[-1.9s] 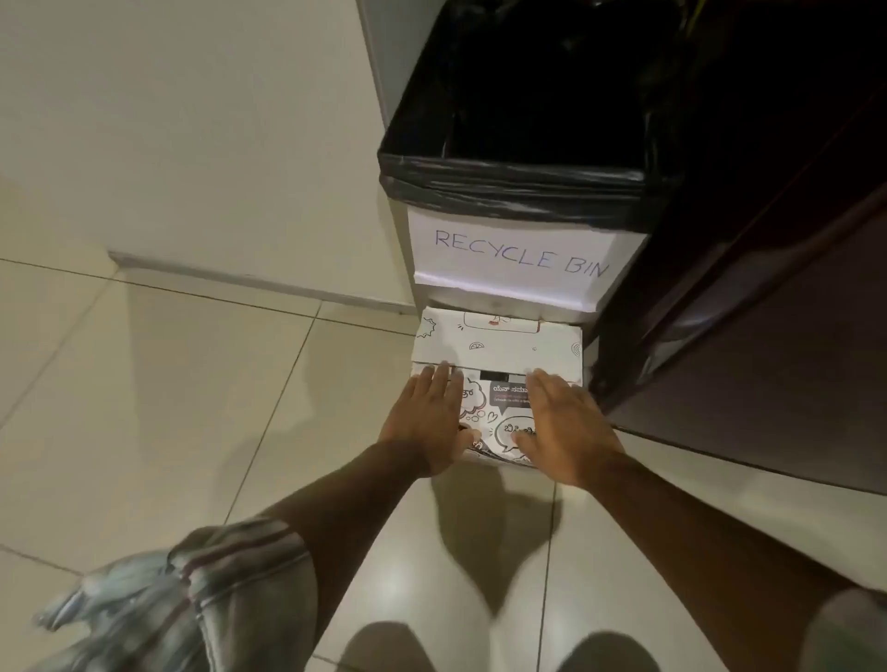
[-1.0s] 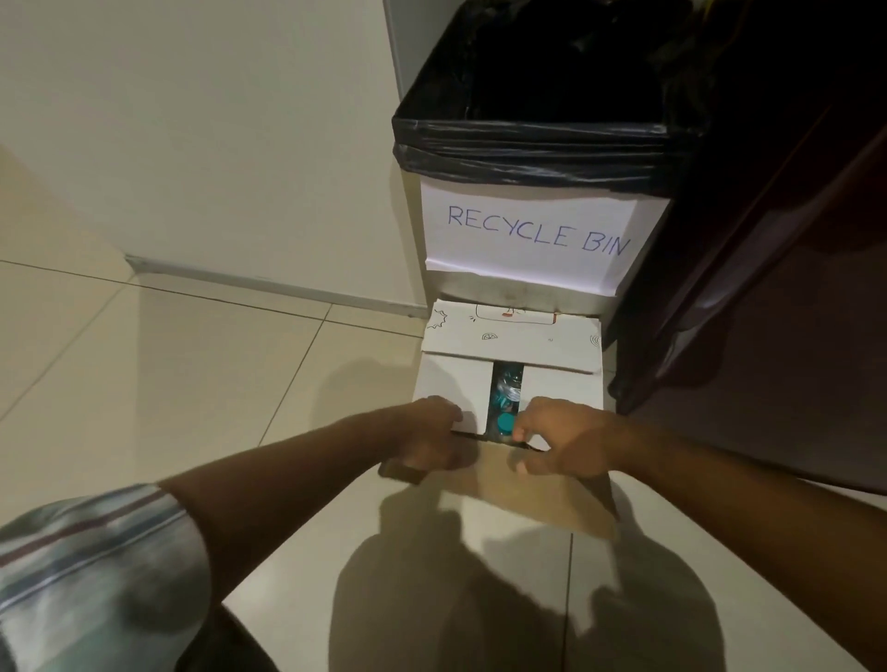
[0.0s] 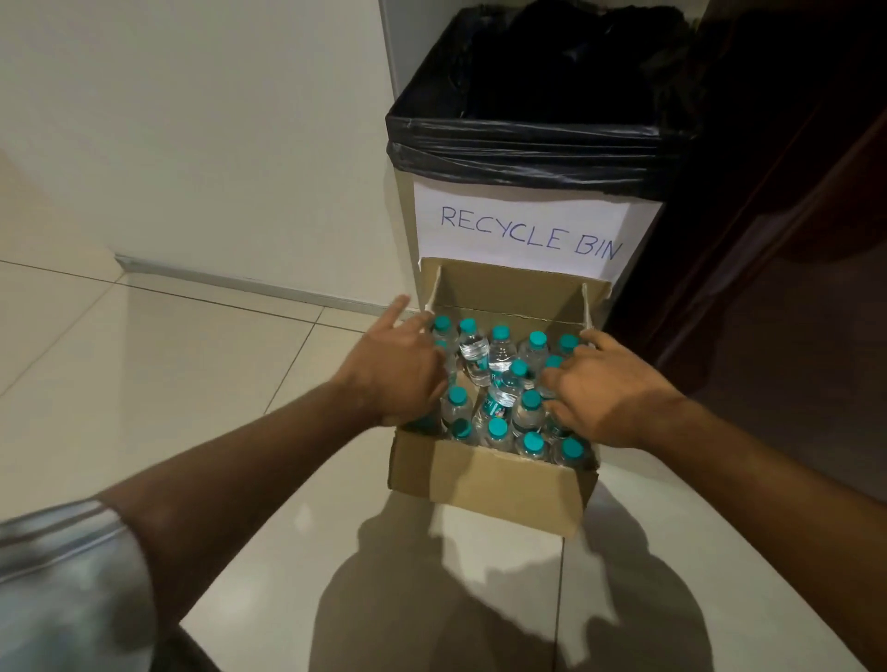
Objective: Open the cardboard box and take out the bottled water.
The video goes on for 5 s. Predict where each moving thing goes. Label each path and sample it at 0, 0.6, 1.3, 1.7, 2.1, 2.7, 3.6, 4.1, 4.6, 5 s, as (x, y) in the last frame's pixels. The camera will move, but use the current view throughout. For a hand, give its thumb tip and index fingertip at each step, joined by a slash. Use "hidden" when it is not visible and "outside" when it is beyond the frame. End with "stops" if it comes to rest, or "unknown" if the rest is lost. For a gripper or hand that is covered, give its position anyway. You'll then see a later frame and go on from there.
cardboard box: (502, 395) (502, 411) (502, 420) stops
small teal-capped water bottle: (462, 434) (462, 434) (461, 423) (461, 418) (407, 400) (321, 506) (335, 542) stops
small teal-capped water bottle: (498, 434) (498, 434) (493, 435) (494, 420) (448, 383) (376, 514) (364, 505) stops
small teal-capped water bottle: hidden (421, 423) (421, 423) (421, 423) (421, 423) (421, 423) (421, 423) (421, 423) (419, 411) (417, 400)
left hand: (449, 382)/(435, 366) (392, 406)/(378, 401) (468, 436)/(465, 416) (470, 415)/(465, 392) (403, 387)/(401, 363) (315, 514)/(313, 481) (332, 547)/(325, 519) (386, 430)/(384, 410) (436, 424)/(434, 411) (438, 421)/(433, 407)
right hand: (540, 401)/(546, 386) (576, 452)/(571, 428) (494, 438)/(495, 416) (488, 415)/(495, 400) (433, 367)/(443, 342) (365, 509)/(371, 487) (354, 506)/(359, 464) (420, 405)/(420, 391) (456, 418)/(458, 392) (466, 421)/(463, 397)

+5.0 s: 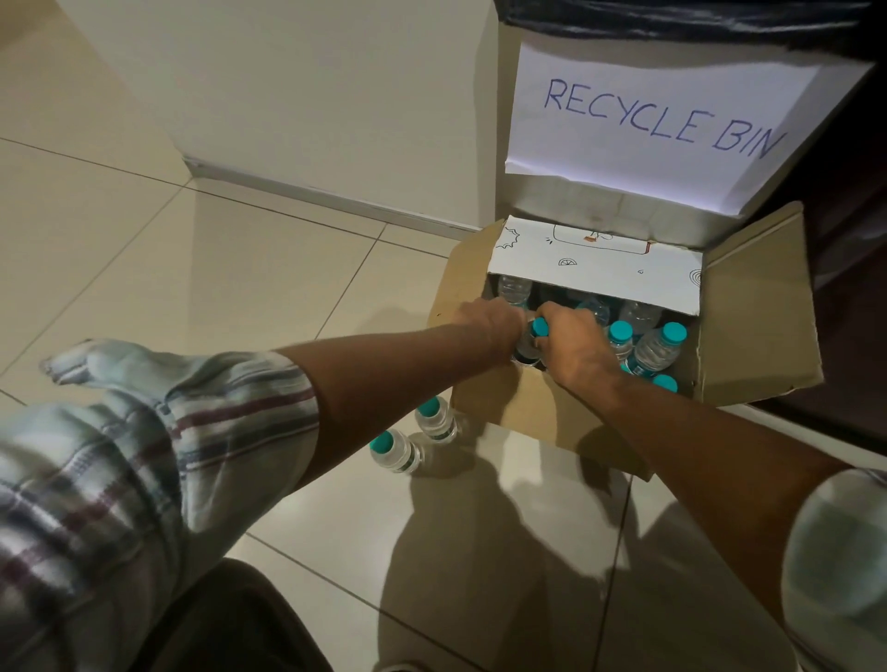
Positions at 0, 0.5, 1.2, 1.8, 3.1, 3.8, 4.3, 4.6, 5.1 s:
small teal-capped water bottle: (495, 311) (499, 288) (287, 500) (341, 532) hidden hidden (344, 525) stops
small teal-capped water bottle: (532, 338) (546, 269) (466, 428) (468, 447) (464, 439) stops
small teal-capped water bottle: (615, 378) (615, 378) (615, 378) (615, 378) (615, 378) (588, 359) (554, 334) (445, 437) (402, 543)
small teal-capped water bottle: (664, 385) (664, 385) (664, 385) (664, 385) (664, 385) (649, 365) (633, 342) (541, 422) (439, 505)
left hand: (513, 341)/(508, 327) (503, 254)/(491, 251) (287, 497)/(288, 462) (345, 520)/(340, 505) (612, 375)/(613, 334) (622, 374)/(617, 343) (563, 322)/(562, 283) (446, 442)/(459, 392) (399, 538)/(411, 514)
right hand: (543, 345)/(541, 319) (550, 255)/(549, 225) (473, 418)/(463, 397) (468, 447)/(461, 411) (675, 390)/(671, 372) (651, 390)/(654, 378) (626, 311)/(653, 291) (517, 413)/(543, 389) (445, 496)/(442, 474)

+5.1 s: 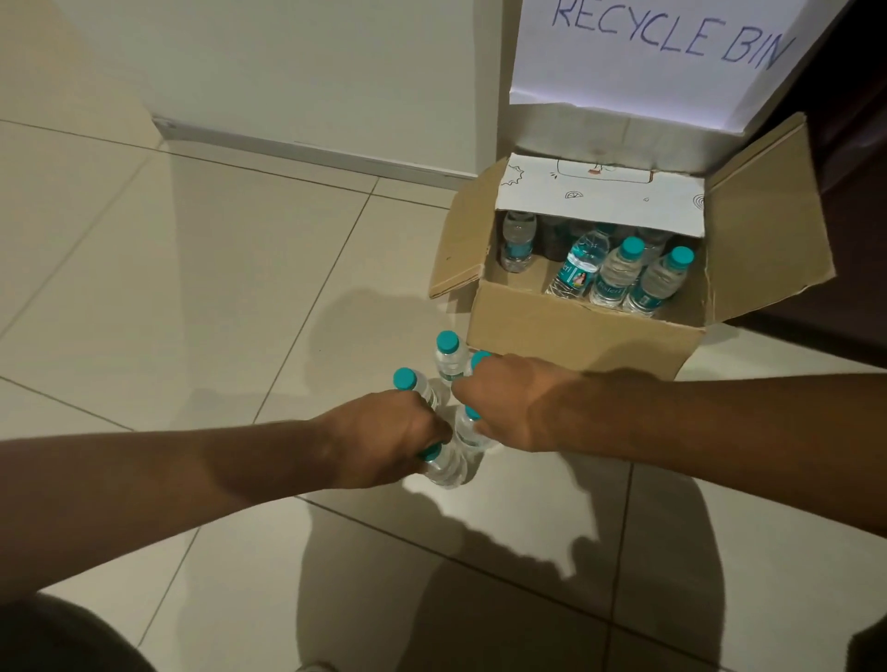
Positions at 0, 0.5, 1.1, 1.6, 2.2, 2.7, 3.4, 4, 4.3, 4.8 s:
small teal-capped water bottle: (442, 463) (426, 447) stops
small teal-capped water bottle: (474, 425) (458, 427) (452, 424) (460, 422) stops
small teal-capped water bottle: (618, 272) (618, 272) (618, 272) (625, 265) (632, 257) (619, 249) (589, 228) (519, 400) (526, 396) (530, 392)
small teal-capped water bottle: (660, 278) (660, 278) (660, 278) (658, 284) (655, 291) (646, 291) (649, 197) (588, 383) (581, 396) (570, 394)
left hand: (437, 461)/(446, 440) (423, 449)/(427, 442) (435, 453)/(442, 415) (552, 303)/(553, 285) (641, 280)/(651, 239) (624, 280)/(629, 256) (617, 211)/(621, 171) (524, 402)/(547, 375) (538, 383)/(540, 372) (539, 381)/(551, 359)
right hand: (479, 417)/(472, 399) (482, 434)/(457, 416) (466, 415)/(446, 397) (606, 250)/(611, 239) (675, 282)/(665, 241) (660, 288)/(649, 259) (655, 167)/(662, 138) (595, 380)/(589, 356) (597, 398)/(587, 374) (584, 391)/(572, 371)

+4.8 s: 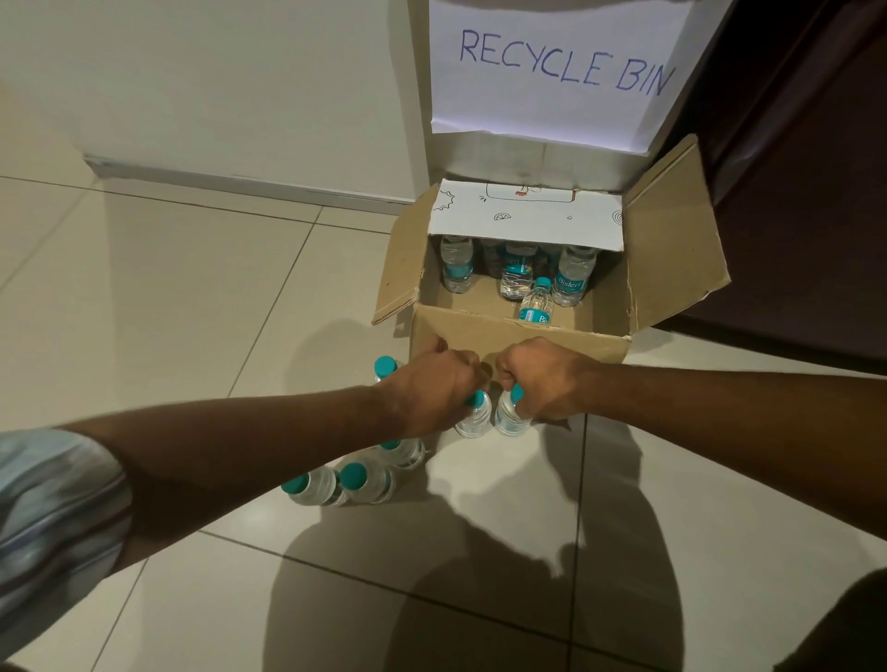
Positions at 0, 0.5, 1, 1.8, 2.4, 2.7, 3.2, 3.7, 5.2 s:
small teal-capped water bottle: (536, 303) (536, 303) (536, 303) (536, 303) (554, 297) (541, 295) (528, 231) (500, 408) (462, 447)
small teal-capped water bottle: (572, 276) (572, 276) (572, 276) (583, 277) (581, 289) (582, 290) (589, 251) (608, 383) (558, 407)
left hand: (475, 401)/(487, 378) (496, 391)/(493, 366) (522, 347)/(531, 328) (538, 323)/(527, 329) (551, 330)/(537, 310) (554, 302)/(541, 272) (547, 262)/(526, 201) (512, 457)/(516, 384) (488, 330)/(493, 305)
right hand: (521, 408)/(508, 388) (520, 300)/(527, 303) (556, 249)/(560, 215) (570, 255)/(576, 235) (573, 297)/(573, 273) (579, 301)/(574, 281) (592, 246)/(597, 215) (598, 380)/(606, 361) (541, 354)/(548, 352)

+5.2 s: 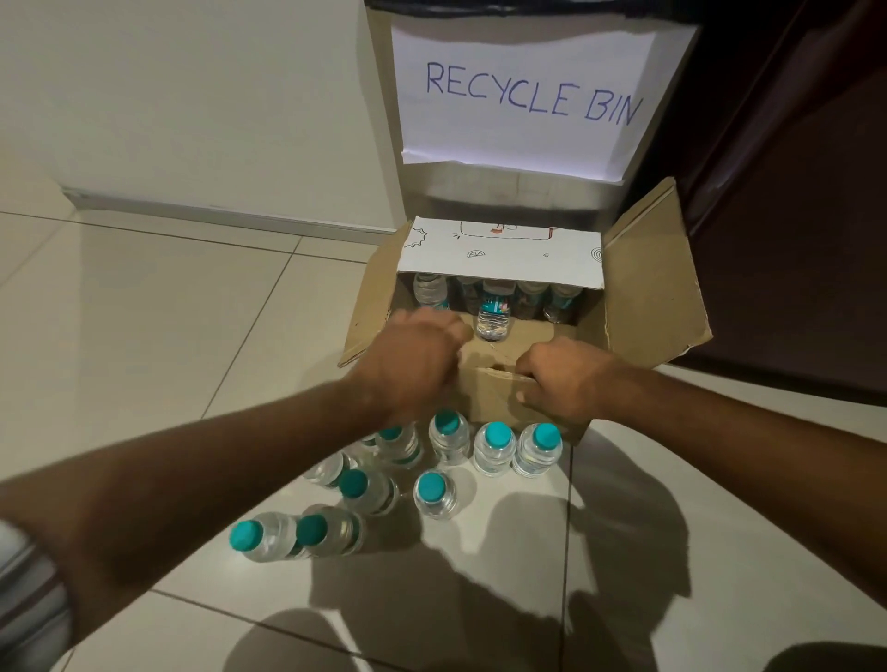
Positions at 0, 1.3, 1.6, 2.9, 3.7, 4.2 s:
small teal-capped water bottle: (431, 291) (431, 291) (431, 291) (440, 310) (369, 310) (396, 555)
small teal-capped water bottle: (469, 276) (469, 276) (469, 276) (477, 306) (492, 393) (508, 486)
small teal-capped water bottle: (495, 310) (495, 310) (495, 310) (510, 334) (544, 424) (581, 522)
left hand: (459, 365)/(465, 339) (439, 366)/(442, 381) (438, 366)/(442, 380) (431, 295)/(432, 273) (362, 310)/(375, 260) (376, 568)/(417, 536)
right hand: (517, 390)/(525, 387) (523, 267)/(527, 218) (504, 261)/(507, 236) (499, 321)/(482, 285) unknown

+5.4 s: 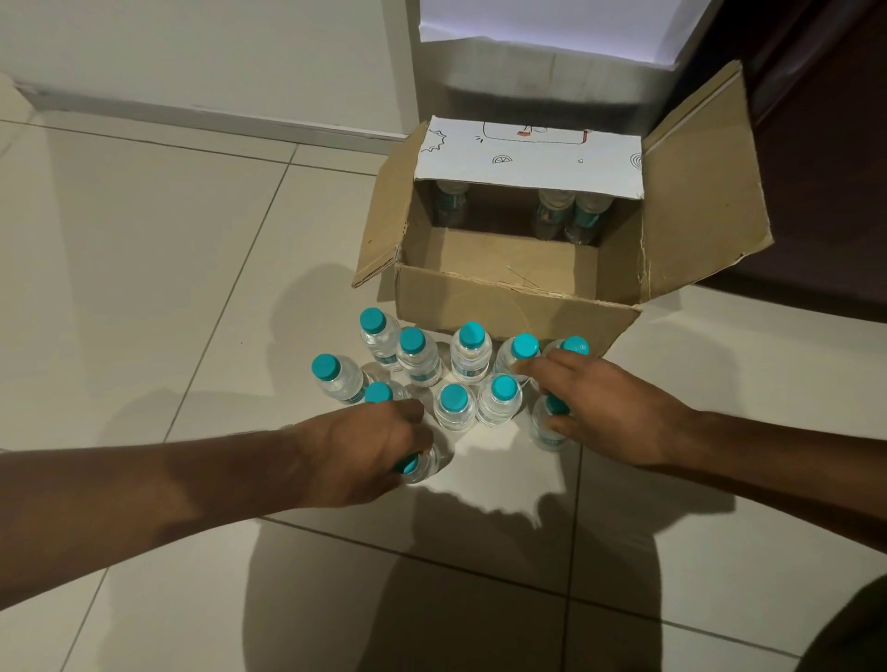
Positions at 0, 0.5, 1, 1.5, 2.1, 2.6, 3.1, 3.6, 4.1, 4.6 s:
small teal-capped water bottle: (552, 213) (552, 213) (552, 213) (552, 213) (552, 204) (553, 191) (515, 340) (477, 474) (471, 466) (467, 465)
small teal-capped water bottle: (588, 218) (588, 218) (588, 218) (595, 209) (586, 220) (604, 164) (628, 313) (535, 466) (511, 460) (514, 452)
left hand: (422, 473)/(445, 438) (433, 463)/(445, 432) (507, 284)/(505, 287) (557, 223)/(567, 167) (554, 223)/(559, 201) (573, 165)/(593, 123) (548, 308)/(559, 275) (456, 488)/(491, 472) (456, 479)/(495, 466) (482, 440)/(484, 410)
right hand: (536, 411)/(505, 356) (533, 415)/(510, 362) (551, 256)/(553, 247) (593, 201)/(602, 175) (582, 214)/(578, 199) (612, 153)/(605, 118) (634, 314)/(613, 266) (536, 481)/(504, 448) (509, 466)/(482, 442) (513, 425)/(505, 399)

